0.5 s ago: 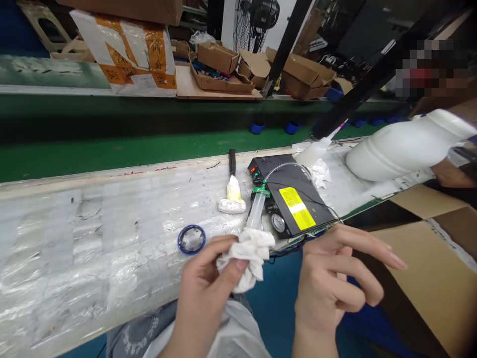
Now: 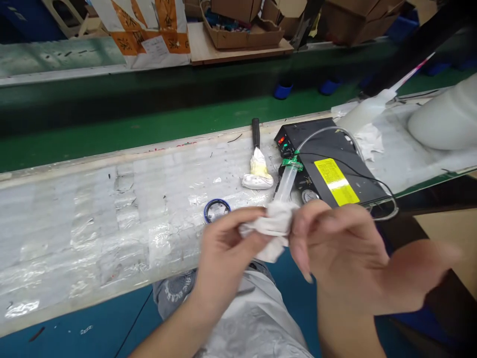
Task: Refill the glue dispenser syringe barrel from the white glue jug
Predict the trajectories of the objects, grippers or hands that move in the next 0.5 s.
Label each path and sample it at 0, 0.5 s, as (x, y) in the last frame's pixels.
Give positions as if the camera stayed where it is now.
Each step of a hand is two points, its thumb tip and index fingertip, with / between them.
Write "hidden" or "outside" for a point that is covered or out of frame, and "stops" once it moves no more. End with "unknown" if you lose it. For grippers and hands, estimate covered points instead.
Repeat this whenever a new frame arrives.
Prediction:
crumpled white cloth: (271, 229) (262, 249)
left hand: (269, 225)/(264, 210) (230, 268)/(220, 232)

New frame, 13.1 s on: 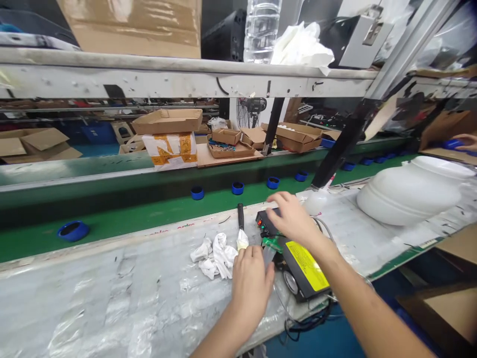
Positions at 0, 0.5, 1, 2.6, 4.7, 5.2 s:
translucent syringe barrel: (268, 256) (246, 264) (243, 301) (260, 298) (246, 312) (264, 305)
green syringe adapter cap with air hose: (271, 244) (254, 252) (290, 297) hidden (293, 318) (300, 315)
left hand: (263, 262)/(263, 258) (231, 273)/(242, 259) (262, 312)/(270, 297) (274, 299)/(280, 292) (272, 301)/(276, 308) (289, 290)/(290, 309)
right hand: (263, 209)/(266, 207) (235, 216)/(240, 212) (298, 292)/(280, 295) unknown

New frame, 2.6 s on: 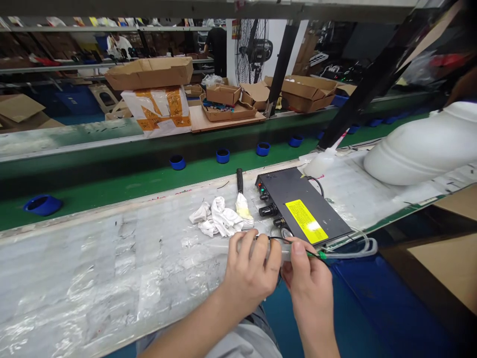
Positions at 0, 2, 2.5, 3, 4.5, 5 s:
translucent syringe barrel: (257, 250) (243, 262) (262, 255) (260, 258) (291, 247) (244, 231)
green syringe adapter cap with air hose: hidden (289, 265) (296, 262) (304, 259) (324, 243) (288, 237)
left hand: (272, 250)/(277, 244) (270, 252)/(273, 258) (287, 242)/(287, 258) (283, 246)/(283, 254) (307, 260)/(297, 260) (259, 222)/(266, 234)

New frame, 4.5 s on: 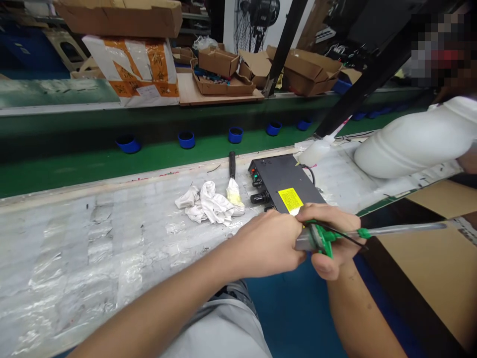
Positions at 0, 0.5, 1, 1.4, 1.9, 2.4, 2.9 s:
translucent syringe barrel: (283, 240) (233, 219) (251, 237) (262, 244) (258, 246) (244, 253) (247, 264)
green syringe adapter cap with air hose: (322, 239) (279, 227) (290, 237) (300, 239) (298, 247) (284, 260) (291, 277)
left hand: (297, 251)/(288, 252) (250, 211)/(256, 223) (282, 252)/(282, 225) (252, 239)/(259, 254) (263, 255)/(265, 245) (256, 244)/(257, 256) (267, 255)/(261, 267)

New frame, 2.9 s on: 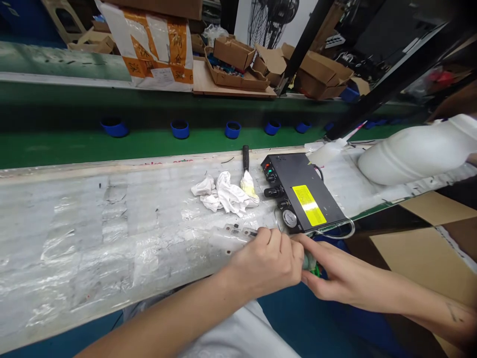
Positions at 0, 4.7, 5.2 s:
translucent syringe barrel: (268, 251) (268, 260) (266, 266)
left hand: (291, 242)/(284, 253) (281, 283)/(277, 254) (285, 291)/(284, 258)

